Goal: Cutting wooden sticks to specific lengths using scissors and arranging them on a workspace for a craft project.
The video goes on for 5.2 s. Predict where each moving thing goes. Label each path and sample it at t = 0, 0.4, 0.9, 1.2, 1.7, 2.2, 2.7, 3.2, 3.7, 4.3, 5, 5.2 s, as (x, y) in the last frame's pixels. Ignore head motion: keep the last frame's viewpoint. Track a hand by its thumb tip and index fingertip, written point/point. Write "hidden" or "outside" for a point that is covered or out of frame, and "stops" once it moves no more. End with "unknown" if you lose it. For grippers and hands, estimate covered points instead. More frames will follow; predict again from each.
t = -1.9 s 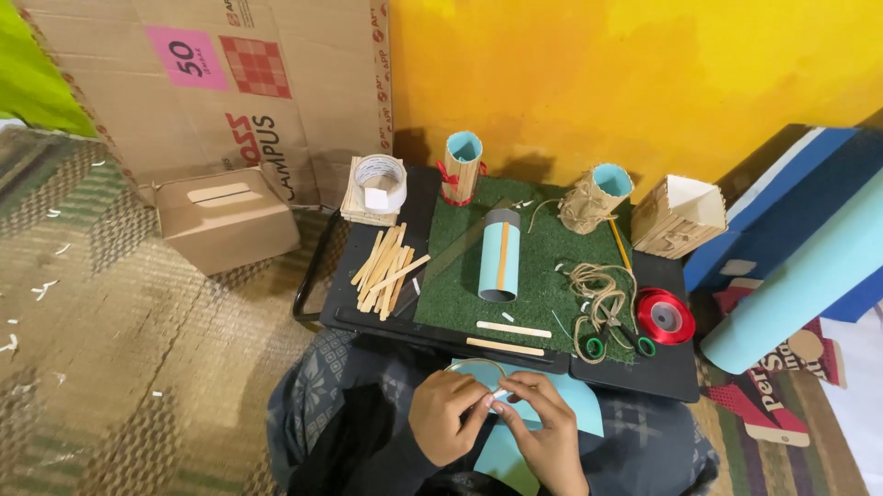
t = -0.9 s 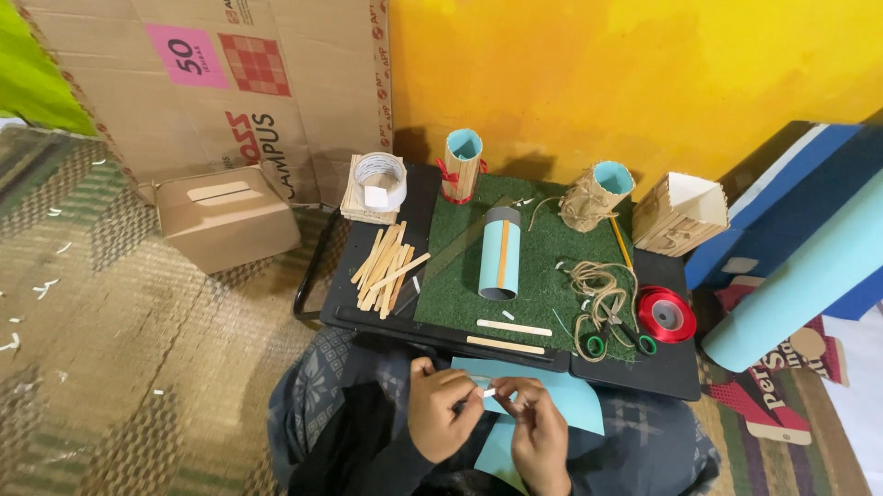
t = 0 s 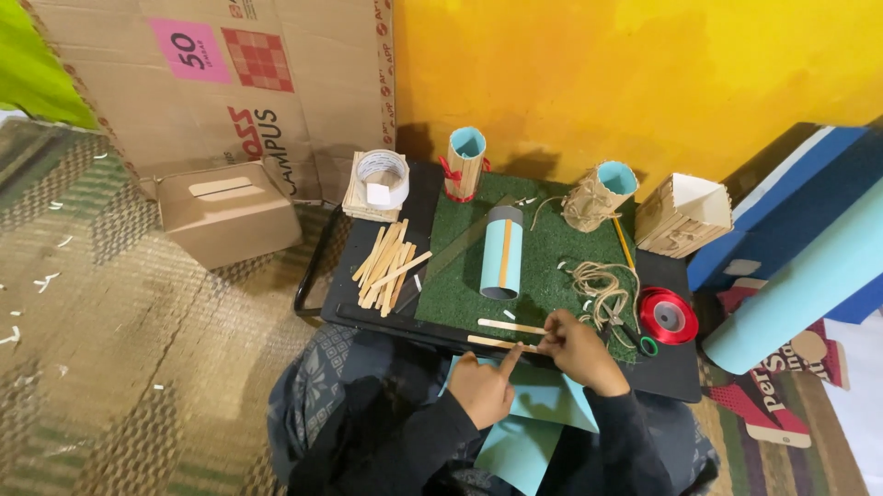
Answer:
left hand: (503, 382)/(515, 338) (501, 373)/(512, 340) (510, 369)/(511, 341) (512, 369)/(511, 340) (511, 368)/(511, 340) (509, 368)/(510, 342) (510, 366)/(510, 346) (486, 377)/(498, 379) (493, 398)/(508, 383) (492, 411)/(509, 391) (489, 410)/(494, 400) (490, 417)/(495, 402)
right hand: (546, 350)/(549, 333) (541, 345)/(545, 331) (537, 348)/(545, 334) (534, 348)/(545, 337) (534, 349)/(561, 341) (534, 348)/(555, 357) (536, 338)/(548, 350) (535, 353)/(534, 348) (541, 385)/(546, 371) (506, 406)/(516, 388) (500, 411)/(510, 391) (503, 415)/(507, 406)

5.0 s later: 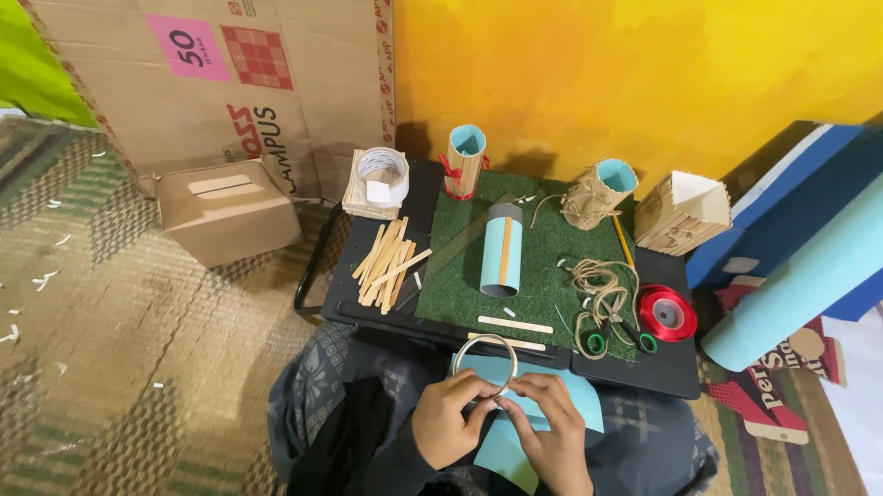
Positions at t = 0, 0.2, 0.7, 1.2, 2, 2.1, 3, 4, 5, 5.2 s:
thin roll of double-sided tape: (486, 365) (485, 371) (487, 382) (483, 388) (434, 293) stops
left hand: (488, 406)/(494, 396) (490, 413)/(494, 398) (492, 410)/(495, 411) (493, 416)/(495, 420) (443, 318)/(449, 311) (441, 324)/(450, 317) (469, 336)/(473, 330) (466, 336)/(468, 333) stops
right hand: (500, 407)/(509, 387) (503, 411)/(507, 402) (504, 412)/(509, 413) (502, 414)/(513, 423) (533, 390)/(552, 356) (537, 390)/(551, 360) (484, 337)/(497, 329) stops

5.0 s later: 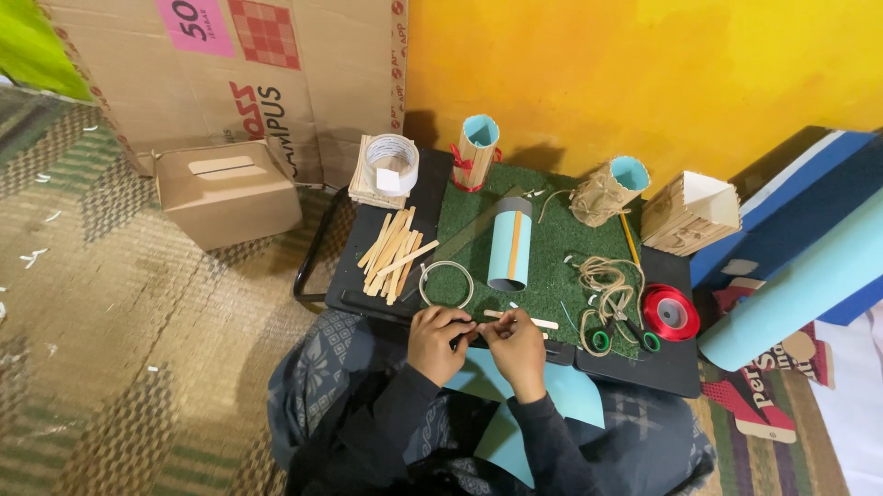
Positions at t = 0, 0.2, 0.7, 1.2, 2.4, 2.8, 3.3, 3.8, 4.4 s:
wooden stick with white tape: (512, 331) (511, 330) (509, 329) (504, 329) (508, 329) (512, 320) (521, 306) stops
left hand: (467, 335)/(471, 331) (470, 334)/(473, 331) (477, 325)/(473, 332) (479, 327)/(472, 328) (471, 331)/(469, 332) (472, 325)/(477, 317) (483, 303)/(486, 299) (454, 289)/(455, 277) (393, 274)/(387, 275)
right hand: (484, 330)/(499, 328) (483, 330)/(500, 328) (482, 330)/(499, 323) (503, 333)/(516, 327) (541, 343)/(544, 322) (545, 334)/(552, 322) (556, 331)/(559, 315) stops

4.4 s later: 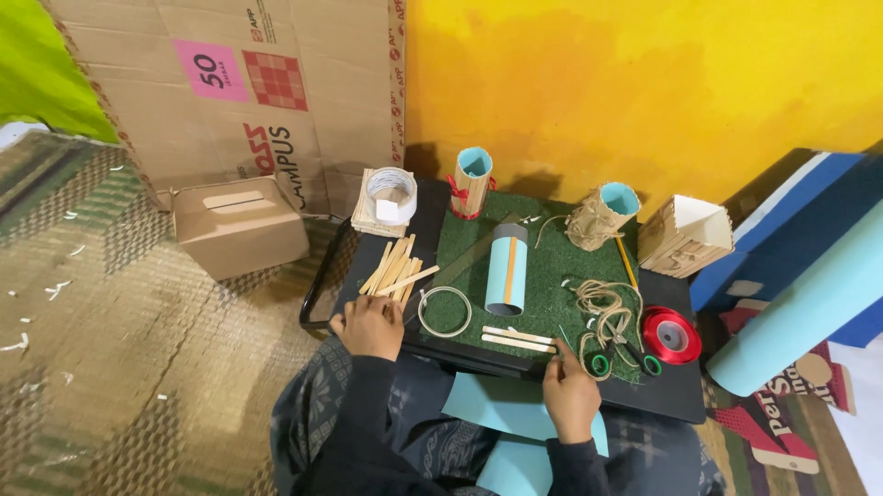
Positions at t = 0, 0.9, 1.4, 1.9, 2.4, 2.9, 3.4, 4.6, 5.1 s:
tan wooden craft stick: hidden (397, 291) (429, 291) (424, 288) (480, 325) (500, 338) (394, 271) hidden hidden
left hand: (394, 303)/(389, 305) (370, 298)/(367, 295) (395, 310)/(398, 305) (402, 310)/(392, 300) (439, 341)/(443, 332) (455, 350)/(464, 339) (369, 298)/(369, 286) (388, 295)/(386, 293) (391, 291)/(384, 293)

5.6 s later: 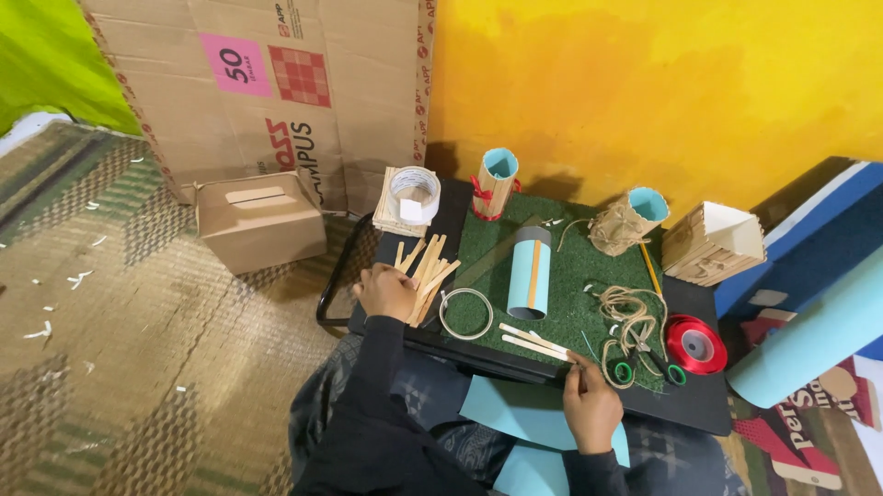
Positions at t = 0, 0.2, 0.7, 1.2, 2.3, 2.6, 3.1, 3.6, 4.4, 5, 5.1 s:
pale wooden craft stick: (436, 280) (436, 280) (436, 280) (436, 280) (436, 280) (427, 282) (423, 279) (427, 278) (431, 276) (506, 335) (531, 368)
left hand: (411, 282)/(405, 289) (400, 279)/(401, 276) (404, 293)/(396, 283) (399, 294)/(390, 289) (393, 308)/(393, 302) (389, 307)/(388, 306) (403, 316)/(395, 316) (392, 311)/(393, 312) (406, 312)/(406, 300) (456, 334)/(459, 333) (482, 363)/(485, 361)
right hand: (578, 370)/(575, 357) (579, 370)/(575, 357) (578, 372)/(573, 359) (578, 371)/(573, 359) (578, 372)/(574, 359) (578, 372)/(574, 359) (576, 373)/(574, 361) (576, 373)/(574, 361) (578, 374)/(573, 361) (574, 373)/(571, 361) (583, 379)/(554, 362)

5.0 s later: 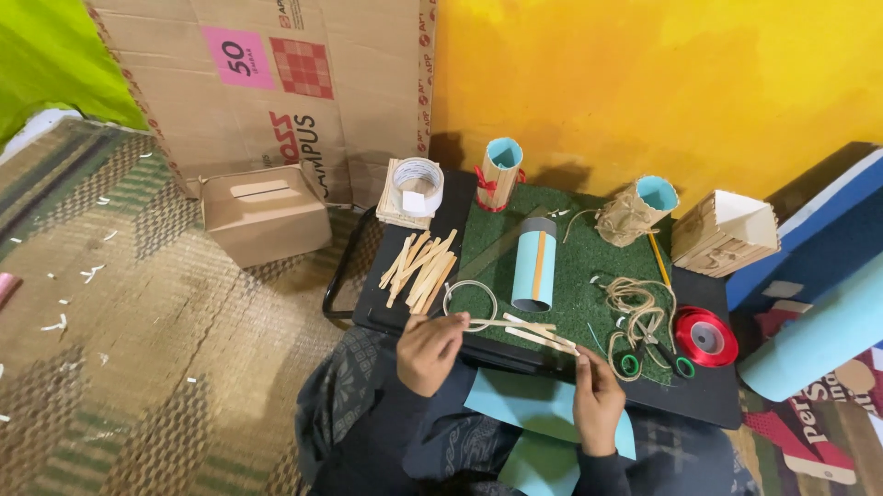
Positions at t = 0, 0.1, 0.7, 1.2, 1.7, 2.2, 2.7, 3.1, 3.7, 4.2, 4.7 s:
thin roll of double-sided tape: (470, 306) (470, 306) (470, 306) (470, 306) (470, 306) (470, 306) (474, 301) (474, 298) (551, 396) (567, 407) (548, 386)
pale wooden craft stick: (510, 324) (537, 357) (528, 364) (536, 359) stops
left hand: (461, 324)/(464, 323) (487, 352)/(490, 351) (475, 336)/(476, 325) (493, 356)/(499, 350) (496, 345)/(497, 345) (469, 335)/(471, 326) (452, 318)/(464, 316) (463, 316)/(468, 315) (537, 398)/(545, 387) (538, 420)/(547, 413) (548, 427)/(567, 410)
right hand: (582, 362)/(579, 351) (591, 368)/(562, 351) (574, 387)/(582, 367) (575, 369)/(588, 357) (570, 364)/(583, 356) (573, 366)/(583, 360) (578, 368)/(579, 365) (570, 376)/(572, 371) (566, 394)/(578, 370) (584, 402)/(590, 388) (560, 421)/(572, 399)

